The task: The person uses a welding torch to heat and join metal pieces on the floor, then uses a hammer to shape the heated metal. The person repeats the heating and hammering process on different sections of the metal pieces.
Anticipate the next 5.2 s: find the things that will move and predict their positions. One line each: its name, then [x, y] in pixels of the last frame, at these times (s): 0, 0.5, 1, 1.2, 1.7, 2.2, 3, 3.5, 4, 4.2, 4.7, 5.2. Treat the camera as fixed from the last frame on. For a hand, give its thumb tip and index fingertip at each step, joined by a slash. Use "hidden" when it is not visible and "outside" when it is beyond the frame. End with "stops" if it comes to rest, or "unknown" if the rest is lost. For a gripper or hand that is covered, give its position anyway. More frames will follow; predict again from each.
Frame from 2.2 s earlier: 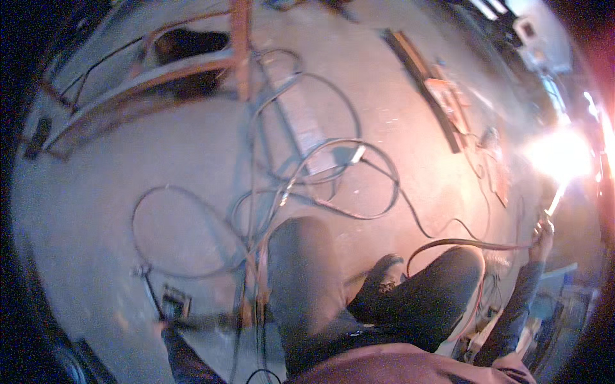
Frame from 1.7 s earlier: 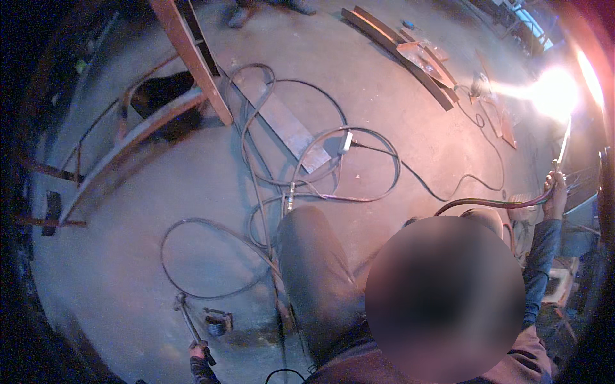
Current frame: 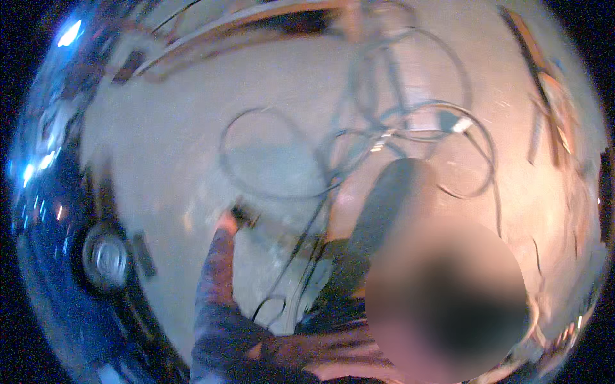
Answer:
small dark metal stand: [244, 214] [255, 221] [299, 210] [328, 178] [483, 120] [511, 123] [502, 123] [509, 126] [525, 122] [513, 122] hidden hidden
left hand: [243, 217]/[237, 205] [259, 216]/[257, 207] [279, 210]/[273, 204] [302, 181]/[293, 172] [466, 109]/[457, 100] [512, 129]/[498, 114] [503, 129]/[494, 119] [508, 136]/[495, 121] [522, 123]/[502, 117] [503, 119]/[492, 124] [498, 114]/[490, 116] [591, 129]/[588, 125]

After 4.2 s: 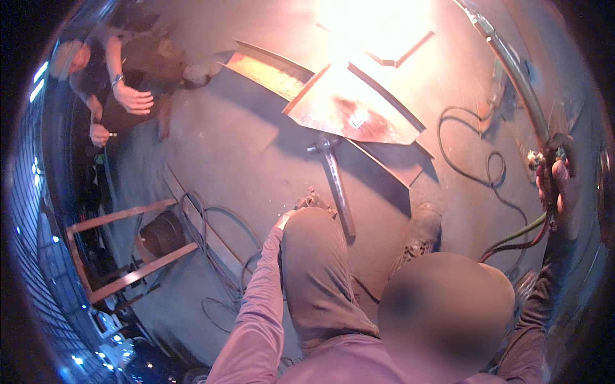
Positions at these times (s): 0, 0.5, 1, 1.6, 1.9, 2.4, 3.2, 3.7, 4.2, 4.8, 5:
brass gas welding torch: [519, 86] [532, 97] [518, 98] [431, 150] [426, 151] [419, 147] stops
left hand: [303, 211]/[304, 218] [306, 199]/[306, 202] [360, 158]/[363, 142] [404, 131]/[417, 136] [402, 130]/[411, 141] [394, 124]/[401, 134] stops
right hand: [557, 157]/[548, 151] [578, 205]/[573, 181] [572, 232]/[574, 205] [490, 226]/[491, 202] [481, 208]/[489, 177] [473, 200]/[477, 174] [473, 197]/[477, 172] [472, 198]/[476, 172] [476, 201]/[478, 178] stops

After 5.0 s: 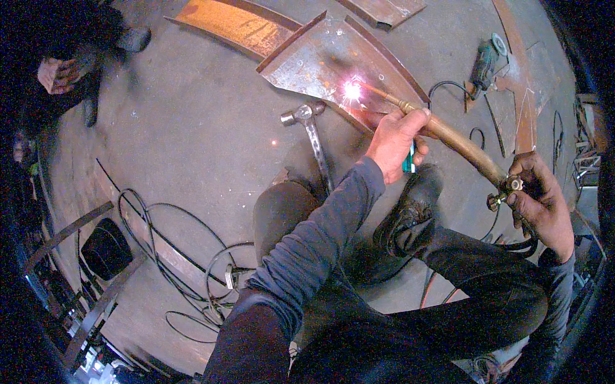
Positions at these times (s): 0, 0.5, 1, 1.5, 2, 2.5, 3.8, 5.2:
green lighter: [410, 160] [411, 160] [409, 160] [409, 161] [412, 161] [421, 155] stops
left hand: [424, 111]/[425, 121] [425, 111]/[425, 121] [424, 111]/[425, 124] [423, 110]/[425, 123] [426, 108]/[428, 122] [436, 104]/[438, 113] stops
right hand: [511, 199]/[514, 180] [513, 197]/[515, 181] [516, 195]/[511, 178] [512, 197]/[512, 177] [511, 192]/[516, 175] [518, 187]/[521, 169] [518, 189]/[518, 169] [518, 189]/[515, 170]

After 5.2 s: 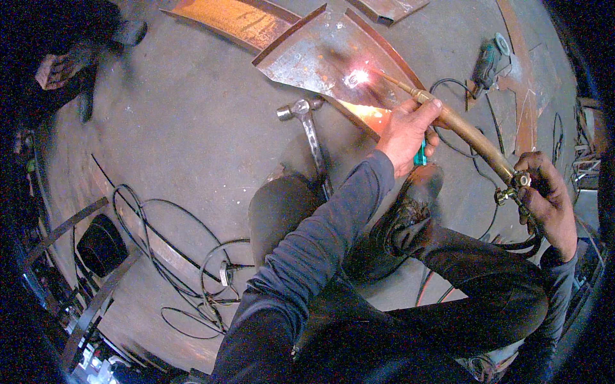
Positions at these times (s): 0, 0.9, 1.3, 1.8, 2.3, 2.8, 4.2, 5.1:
brass gas welding torch: [463, 130] [466, 134] [471, 126] [462, 147] [445, 163] [437, 161] stops
green lighter: [421, 154] [422, 158] [435, 160] [422, 180] [412, 186] [406, 186] stops
left hand: [436, 101]/[438, 112] [437, 106]/[438, 115] [456, 105]/[453, 113] [460, 142]/[450, 131] [445, 148]/[440, 149] [438, 147]/[431, 149] [438, 147]/[431, 148] [434, 149]/[427, 153]
right hand: [522, 191]/[519, 171] [520, 195]/[523, 172] [521, 220]/[526, 187] [484, 230]/[495, 206] [479, 226]/[485, 209] [469, 221]/[475, 209] stops

